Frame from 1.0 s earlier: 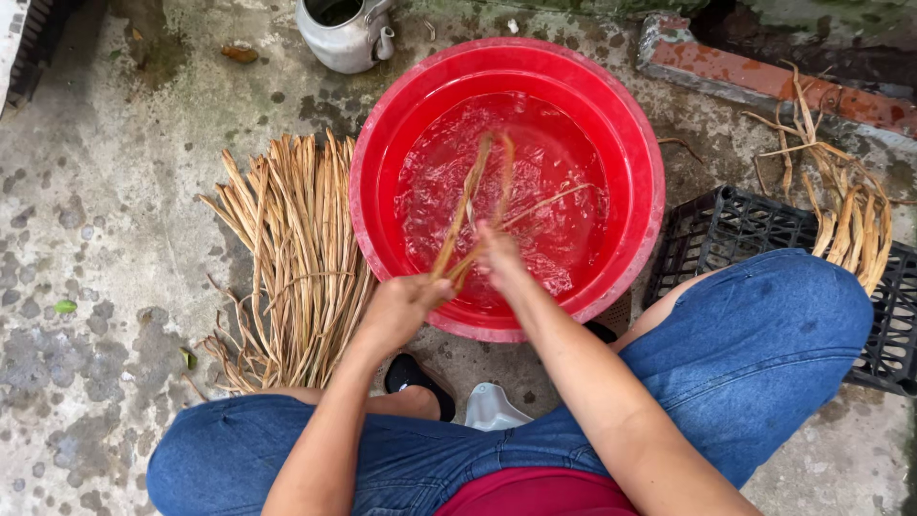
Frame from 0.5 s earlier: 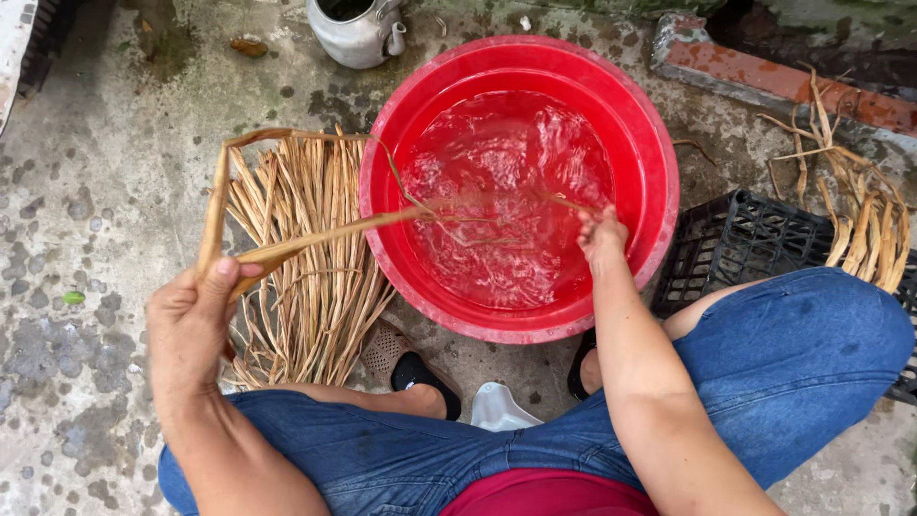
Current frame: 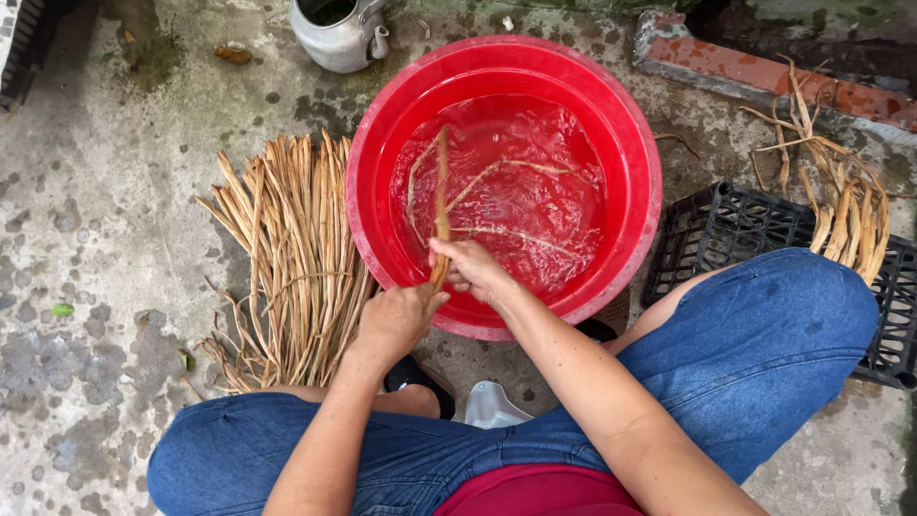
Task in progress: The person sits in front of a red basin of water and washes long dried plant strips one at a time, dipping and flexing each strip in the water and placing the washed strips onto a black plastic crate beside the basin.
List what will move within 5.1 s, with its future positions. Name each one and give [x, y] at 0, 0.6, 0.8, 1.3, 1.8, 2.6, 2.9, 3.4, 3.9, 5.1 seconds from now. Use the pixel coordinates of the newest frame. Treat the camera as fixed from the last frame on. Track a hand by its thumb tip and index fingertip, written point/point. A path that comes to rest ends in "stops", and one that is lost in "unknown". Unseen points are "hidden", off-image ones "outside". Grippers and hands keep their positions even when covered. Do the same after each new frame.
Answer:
small bunch of dried plant strips: [441, 218] [382, 240] [366, 231] [417, 207] [467, 271] [386, 244] [393, 258] [512, 223] [463, 216] [489, 255]
left hand: [447, 298]/[427, 298] [219, 292]/[239, 294] [172, 291]/[194, 291] [385, 267]/[389, 273] [393, 310]/[402, 321] [346, 284]/[349, 292] [357, 244]/[349, 241] [430, 260]/[423, 240] [458, 240]/[436, 235] [480, 284]/[480, 286]
right hand: [433, 238]/[431, 260] [571, 181]/[558, 192] [604, 178]/[595, 178] [454, 216]/[439, 225] [542, 215]/[531, 215] [439, 251]/[451, 171] [402, 274]/[401, 278] [501, 238]/[499, 248] [450, 232]/[446, 244] [494, 213]/[490, 226]

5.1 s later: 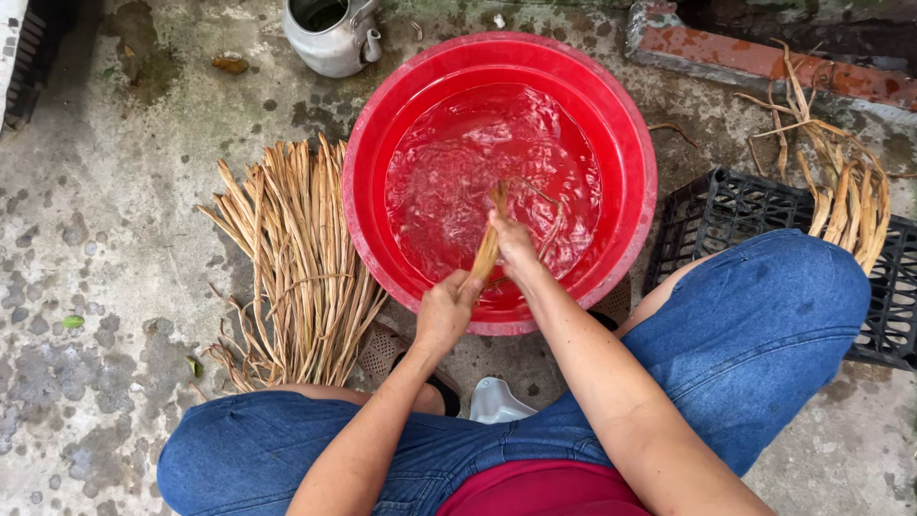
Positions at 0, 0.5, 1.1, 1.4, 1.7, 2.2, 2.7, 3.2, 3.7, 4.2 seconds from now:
small bunch of dried plant strips: [487, 251] [475, 255] [503, 272] [453, 236] [445, 223] [464, 234] [446, 238] [468, 257] [491, 267] [445, 241]
left hand: [478, 279]/[478, 282] [452, 281]/[465, 279] [478, 302]/[477, 302] [428, 269]/[442, 274] [429, 257]/[442, 254] [443, 274]/[448, 272] [452, 255]/[461, 250] [462, 270]/[474, 271] [480, 285]/[484, 305] [445, 248]/[444, 260]
right hand: [491, 209]/[488, 223] [585, 182]/[568, 186] [532, 198]/[521, 204] [569, 187]/[553, 194] [460, 216]/[446, 234] [487, 196]/[471, 202] [454, 208]/[445, 206] [521, 163]/[518, 143] [505, 206]/[499, 207] [450, 252]/[429, 226]

